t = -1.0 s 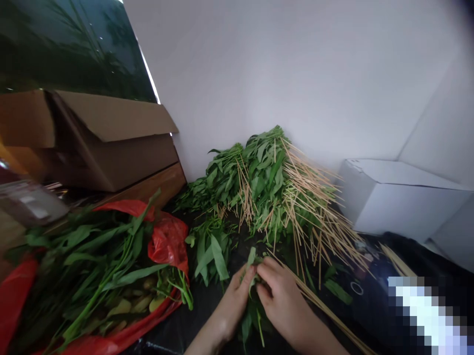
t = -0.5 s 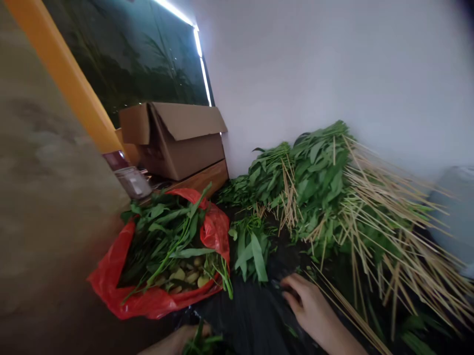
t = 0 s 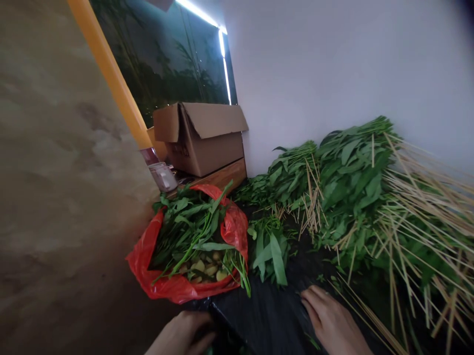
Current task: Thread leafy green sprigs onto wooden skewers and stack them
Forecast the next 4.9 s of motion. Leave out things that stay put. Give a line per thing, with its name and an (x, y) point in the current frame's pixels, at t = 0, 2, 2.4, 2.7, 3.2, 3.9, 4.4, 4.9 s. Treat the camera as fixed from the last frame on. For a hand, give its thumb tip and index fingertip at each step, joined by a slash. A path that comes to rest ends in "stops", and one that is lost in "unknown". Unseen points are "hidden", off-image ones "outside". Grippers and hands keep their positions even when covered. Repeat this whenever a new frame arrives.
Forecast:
bunch of leafy greens: (200, 232) (198, 224) (195, 224) (196, 224) (203, 231) (184, 217) (215, 238) (210, 231)
left hand: (218, 328)/(227, 320) (192, 228)/(190, 231) (189, 231)/(188, 230) (194, 243)/(193, 242) (199, 253)/(204, 240) (170, 239)/(168, 238) (220, 266)/(211, 252) (208, 253)/(209, 244)
right hand: (306, 298)/(300, 305) (309, 303)/(299, 305) (311, 303)/(301, 306) (314, 304)/(302, 306) (313, 306)/(300, 304) (314, 307)/(301, 306) (318, 310)/(301, 307) (319, 311)/(301, 307)

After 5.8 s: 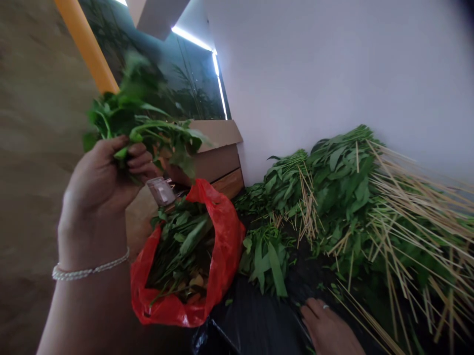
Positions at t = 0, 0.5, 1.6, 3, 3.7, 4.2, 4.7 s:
bunch of leafy greens: (137, 128) (277, 211) (300, 276) (332, 302) stops
leafy green sprig: hidden hidden hidden (315, 238) (342, 248) (323, 244) (319, 252)
left hand: (139, 147)/(129, 146) (283, 248)/(288, 259) (262, 260)/(272, 254) (318, 307)/(328, 306) (271, 238)/(274, 233) (322, 248)/(320, 252) (308, 253)/(306, 254)
right hand: (322, 323)/(304, 323) (320, 285)/(313, 263) (359, 298)/(338, 285) (359, 264)/(350, 261) (349, 268)/(339, 265) (341, 270)/(329, 269) (335, 275)/(322, 273)

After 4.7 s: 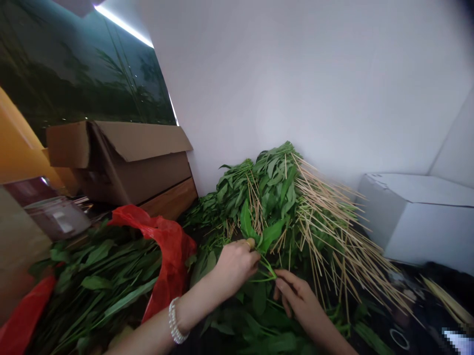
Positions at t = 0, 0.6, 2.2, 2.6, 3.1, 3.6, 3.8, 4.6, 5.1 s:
leafy green sprig: (263, 258) (260, 261) (249, 269) (262, 260) (264, 271) (258, 271) (267, 270) (254, 278) (271, 274)
left hand: (254, 262)/(253, 263) (205, 224)/(208, 225) unknown
right hand: (275, 277)/(267, 278) (284, 269)/(277, 268) (279, 278)/(275, 275) (278, 277)/(274, 279) (275, 281)/(270, 278) (283, 277)/(274, 270) (284, 281)/(272, 271) (287, 277)/(283, 278) (283, 281)/(279, 279)

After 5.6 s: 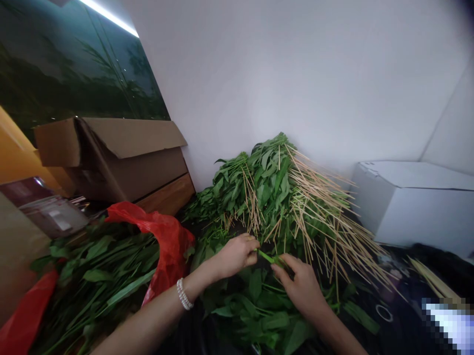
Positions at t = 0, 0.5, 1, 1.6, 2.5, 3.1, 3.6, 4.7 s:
leafy green sprig: (262, 255) (259, 261) (251, 246) (261, 265) (260, 260) hidden hidden hidden
leafy green sprig: hidden hidden hidden hidden hidden hidden (277, 269) (262, 251)
left hand: (255, 254)/(255, 257) (260, 244)/(262, 250) (257, 245)/(255, 254) (259, 272)/(258, 276) (257, 260)/(261, 257) (229, 235)/(222, 222) (267, 282)/(269, 276) (224, 233)/(229, 229)
right hand: (275, 264)/(276, 269) (275, 266)/(275, 268) (288, 260)/(285, 245) (275, 271)/(268, 270) (279, 271)/(277, 278) (284, 266)/(280, 269) (286, 264)/(282, 270) (292, 255)/(287, 254)

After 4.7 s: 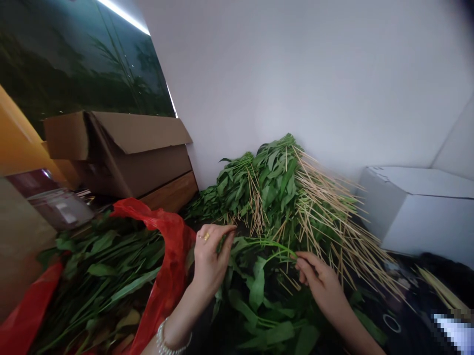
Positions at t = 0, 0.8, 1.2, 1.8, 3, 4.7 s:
leafy green sprig: (267, 252) (259, 244) (266, 241) (268, 256) (264, 262) (252, 258)
left hand: (230, 233)/(235, 229) (226, 236)/(226, 235) (257, 286)/(261, 273) (259, 250)/(260, 251) (257, 258)/(259, 258) (285, 353)/(296, 332)
right hand: (299, 259)/(292, 258) (296, 262)/(293, 259) (293, 262)/(289, 260) (288, 267)/(281, 265) (285, 271)/(278, 272) (282, 273)/(275, 270)

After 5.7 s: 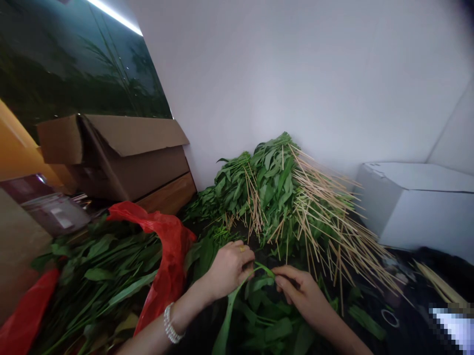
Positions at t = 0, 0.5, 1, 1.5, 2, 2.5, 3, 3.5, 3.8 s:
leafy green sprig: (259, 268) (262, 273) (258, 266) (255, 264) (266, 269) (265, 263) (255, 258) (263, 259) (273, 267)
left hand: (250, 263)/(248, 268) (260, 272)/(263, 275) (250, 265)/(254, 269) (237, 233)/(236, 237) (260, 268)/(257, 271) (254, 261)/(252, 265) (224, 220)/(224, 228) (251, 240)/(255, 246) (266, 268)/(267, 270)
right hand: (275, 278)/(268, 278) (278, 277)/(267, 275) (276, 277)/(271, 275) (281, 271)/(275, 273) (285, 265)/(278, 270) (285, 271)/(278, 252) (285, 266)/(277, 273) (284, 270)/(277, 268) (284, 275)/(275, 270)

